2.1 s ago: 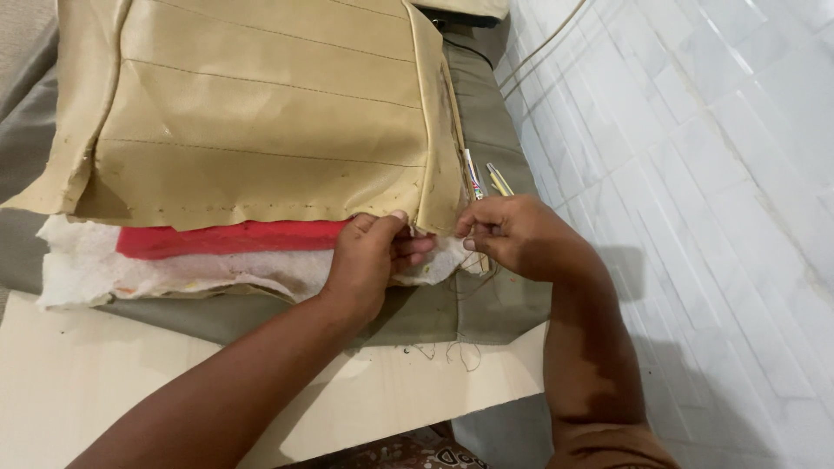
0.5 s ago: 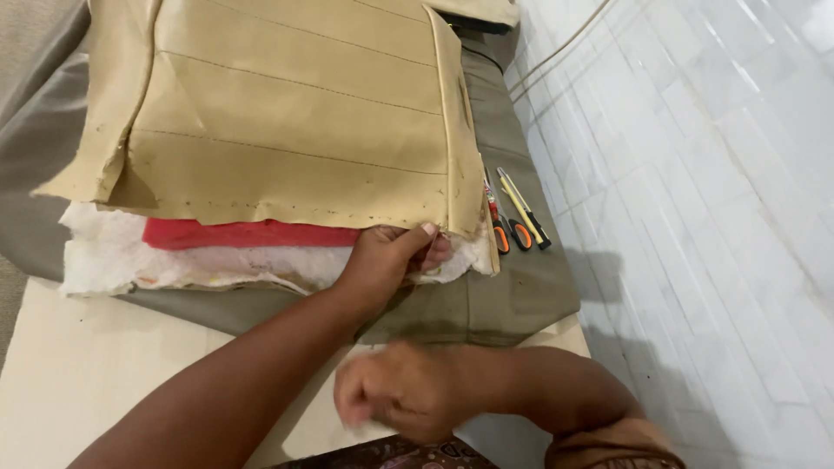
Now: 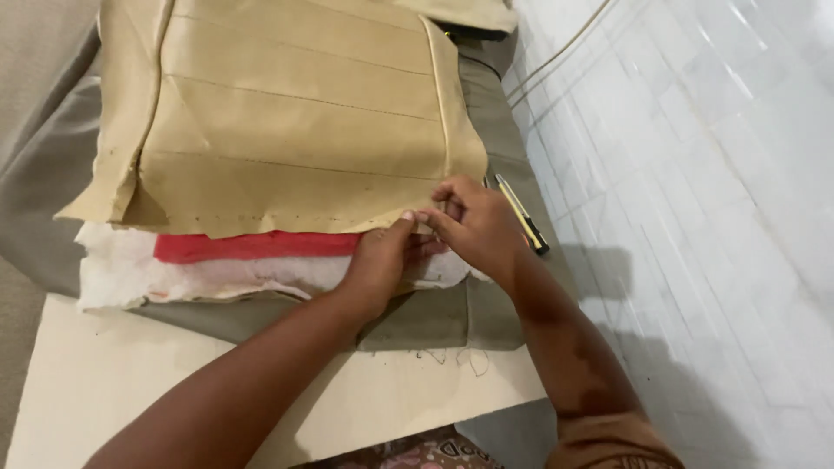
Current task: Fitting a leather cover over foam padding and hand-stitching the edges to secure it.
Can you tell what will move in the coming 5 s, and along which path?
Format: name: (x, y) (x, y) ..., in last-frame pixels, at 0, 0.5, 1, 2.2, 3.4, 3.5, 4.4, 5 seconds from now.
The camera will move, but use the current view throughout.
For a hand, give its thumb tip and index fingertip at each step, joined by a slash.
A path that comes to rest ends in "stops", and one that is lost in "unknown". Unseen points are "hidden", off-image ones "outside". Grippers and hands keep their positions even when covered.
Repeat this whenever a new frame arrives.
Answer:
sewing needle with thread: hidden (445, 237) hidden hidden (424, 226) (423, 225) (390, 212) (397, 262)
left hand: (416, 215)/(433, 230) (398, 206)/(419, 224) (402, 203)/(419, 223) (416, 229)/(424, 244) (398, 221)/(406, 238) (397, 221)/(405, 237) (411, 226)/(417, 241) (408, 254)/(419, 249)
right hand: (424, 213)/(437, 199) (441, 210)/(446, 212) (409, 268)/(422, 276) (456, 253)/(442, 237) (437, 224)/(439, 223) (435, 224)/(440, 224) (420, 218)/(418, 206) (401, 260)/(398, 256)

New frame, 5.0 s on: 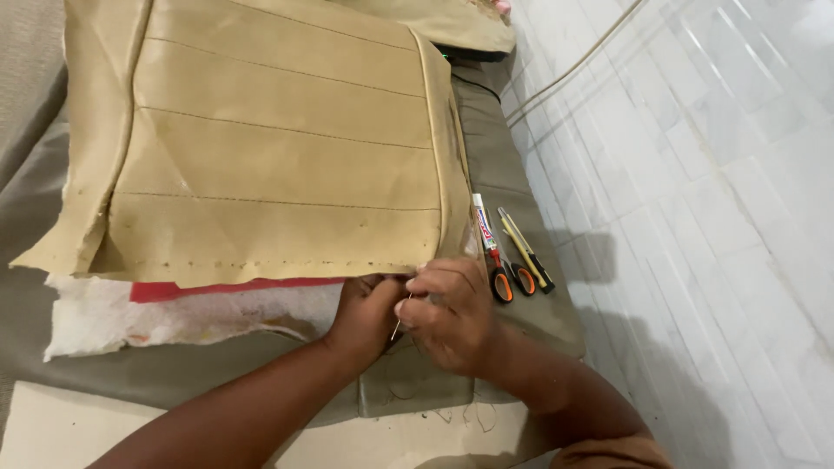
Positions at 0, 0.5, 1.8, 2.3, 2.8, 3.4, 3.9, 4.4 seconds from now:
sewing needle with thread: (399, 320) hidden hidden hidden (429, 270) (413, 266) (418, 272) (419, 268)
left hand: (406, 293)/(418, 289) (407, 260)/(427, 275) (425, 301)/(432, 306) (407, 261)/(425, 292) (400, 270)/(410, 289) (400, 272)/(412, 291) (385, 265)/(410, 291) (389, 263)/(408, 291)
right hand: (403, 319)/(399, 313) (435, 425)/(417, 421) (423, 296)/(403, 289) (430, 356)/(423, 368) (452, 271)/(430, 264) (435, 268)/(420, 267) stops

